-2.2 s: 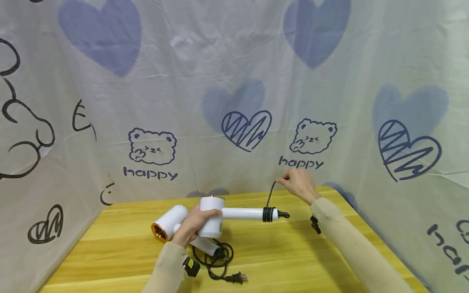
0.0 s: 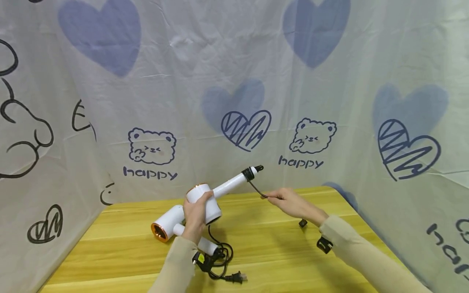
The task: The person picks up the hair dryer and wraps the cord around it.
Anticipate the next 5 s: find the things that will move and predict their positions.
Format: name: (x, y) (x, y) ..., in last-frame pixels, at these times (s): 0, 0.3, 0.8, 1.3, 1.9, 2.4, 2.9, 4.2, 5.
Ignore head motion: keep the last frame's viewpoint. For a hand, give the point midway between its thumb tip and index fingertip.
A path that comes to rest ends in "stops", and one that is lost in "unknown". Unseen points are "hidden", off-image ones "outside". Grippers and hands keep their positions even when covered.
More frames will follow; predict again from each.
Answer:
white hair dryer with black cord: (215, 195) (214, 193) (213, 194) (216, 194) (226, 205) (230, 213) (233, 212) (220, 199) (218, 196)
left hand: (204, 189) (205, 190) (205, 192) (211, 189) (222, 200) (224, 201) (224, 202) (208, 193) (208, 192)
right hand: (261, 195) (265, 199) (269, 201) (277, 200) (281, 179) (275, 167) (273, 164) (269, 183) (263, 207)

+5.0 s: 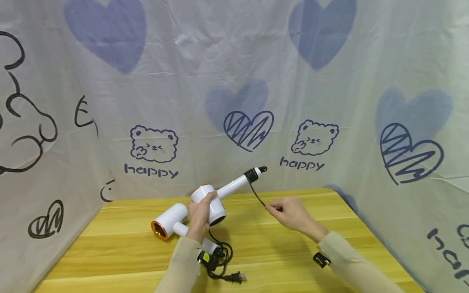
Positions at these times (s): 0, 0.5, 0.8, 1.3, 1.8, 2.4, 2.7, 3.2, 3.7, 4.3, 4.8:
white hair dryer with black cord: (219, 195) (217, 196) (220, 195) (228, 204) (228, 208) (229, 212) (234, 213) (234, 210) (232, 203) (226, 194) (229, 198)
left hand: (209, 191) (209, 192) (213, 190) (224, 198) (225, 204) (224, 205) (226, 201) (225, 199) (221, 193) (214, 188) (220, 192)
right hand: (264, 207) (268, 207) (276, 210) (281, 203) (281, 177) (278, 178) (276, 179) (275, 175) (271, 180) (266, 186) (270, 197)

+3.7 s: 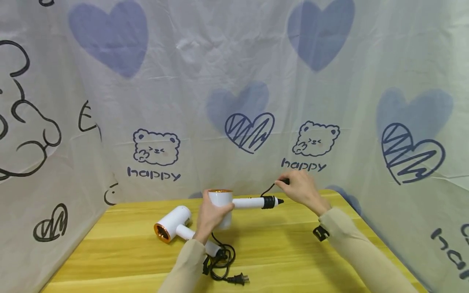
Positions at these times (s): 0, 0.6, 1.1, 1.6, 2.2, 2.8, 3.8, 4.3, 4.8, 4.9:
white hair dryer with black cord: (234, 204) (228, 196) (231, 199) (242, 210) (250, 221) (258, 220) (269, 227) stops
left hand: (223, 194) (216, 190) (222, 194) (236, 203) (242, 209) (246, 208) (255, 214) stops
right hand: (272, 181) (268, 187) (272, 198) (285, 210) (280, 212) (279, 205) (289, 215) (288, 218) stops

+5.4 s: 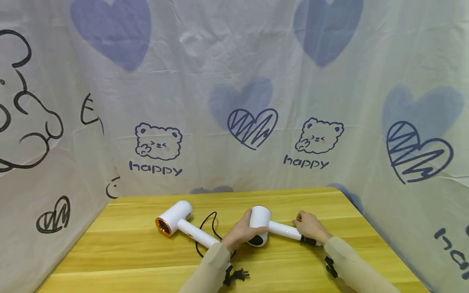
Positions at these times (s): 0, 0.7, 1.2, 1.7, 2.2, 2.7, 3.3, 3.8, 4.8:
white hair dryer with black cord: (182, 225) (182, 225) (182, 225) (182, 225) (183, 225) (190, 232) (194, 234) (199, 209) (209, 206)
left hand: (257, 213) (251, 216) (231, 214) (200, 208) (181, 209) (185, 216) (191, 218) (192, 196) (200, 192)
right hand: (290, 217) (290, 217) (281, 211) (271, 217) (265, 217) (249, 224) (232, 240) (248, 198) (256, 196)

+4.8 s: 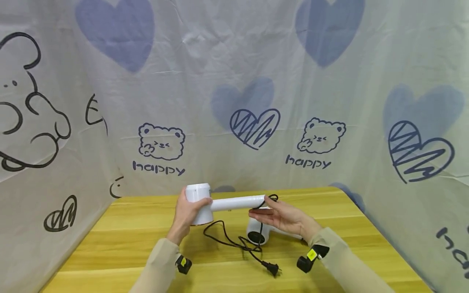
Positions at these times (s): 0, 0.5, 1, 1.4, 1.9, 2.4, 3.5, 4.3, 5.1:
white hair dryer with black cord: (212, 205) (212, 211) (212, 211) (212, 205) (213, 195) (216, 194) (220, 194) (221, 196) (220, 201)
right hand: (258, 196) (256, 204) (258, 214) (259, 207) (258, 190) (261, 180) (263, 177) (264, 179) (262, 194)

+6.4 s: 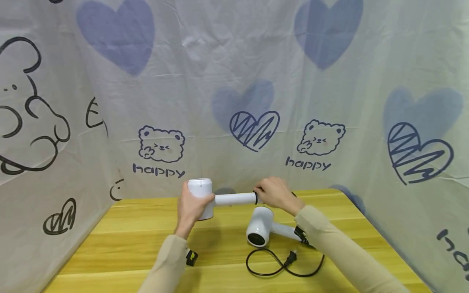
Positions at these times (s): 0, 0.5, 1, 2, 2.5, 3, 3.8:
left hand: (204, 187) (201, 185) (199, 187) (207, 191) (212, 194) (212, 191) (204, 185)
right hand: (253, 191) (252, 179) (256, 188) (267, 187) (264, 179) (262, 174) (255, 179)

